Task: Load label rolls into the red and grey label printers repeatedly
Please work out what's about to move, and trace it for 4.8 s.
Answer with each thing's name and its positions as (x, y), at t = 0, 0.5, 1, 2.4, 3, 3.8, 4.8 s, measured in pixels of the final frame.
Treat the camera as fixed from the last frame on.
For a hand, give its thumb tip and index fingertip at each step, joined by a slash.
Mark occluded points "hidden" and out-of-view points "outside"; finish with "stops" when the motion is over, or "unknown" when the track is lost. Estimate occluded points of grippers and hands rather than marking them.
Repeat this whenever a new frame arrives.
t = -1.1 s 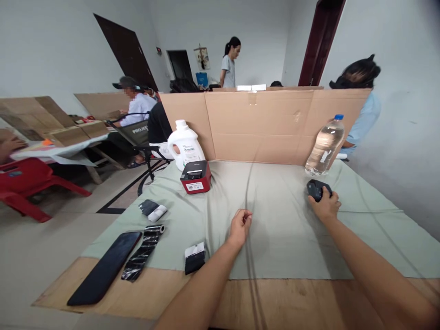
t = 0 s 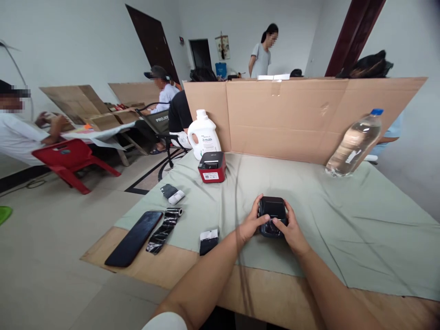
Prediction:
grey label printer: (272, 216) (275, 216) (276, 220) (274, 230) stops
black patterned label roll: hidden hidden (275, 228) (274, 235) (273, 220) (230, 212) (187, 244)
white label roll with black strip: (208, 241) (208, 241) (208, 241) (208, 241) (208, 241) (208, 241) (252, 259)
left hand: (269, 216)/(262, 194) (265, 208)/(262, 195) (266, 212)/(265, 198) (281, 253)/(283, 225) (271, 217)/(273, 215) (227, 217)/(227, 212) (251, 257)/(258, 246)
right hand: (276, 216)/(283, 200) (276, 216)/(283, 200) (287, 212)/(285, 201) (290, 208)/(285, 213) (277, 221)/(273, 218) (288, 209)/(284, 211) (286, 209)/(280, 215)

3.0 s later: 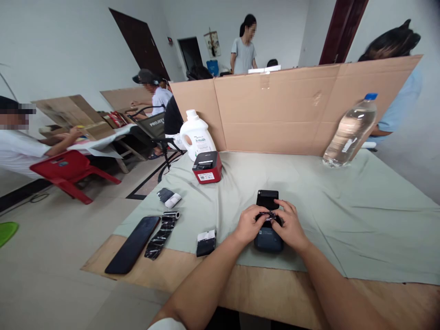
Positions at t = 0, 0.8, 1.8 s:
black patterned label roll: (269, 217) (223, 213) (179, 248)
white label roll with black strip: (206, 242) (206, 242) (248, 258)
left hand: (267, 214)/(269, 212) (221, 218)/(221, 212) (247, 256)/(253, 244)
right hand: (273, 218)/(270, 215) (285, 205)/(281, 207) (283, 205)/(278, 211)

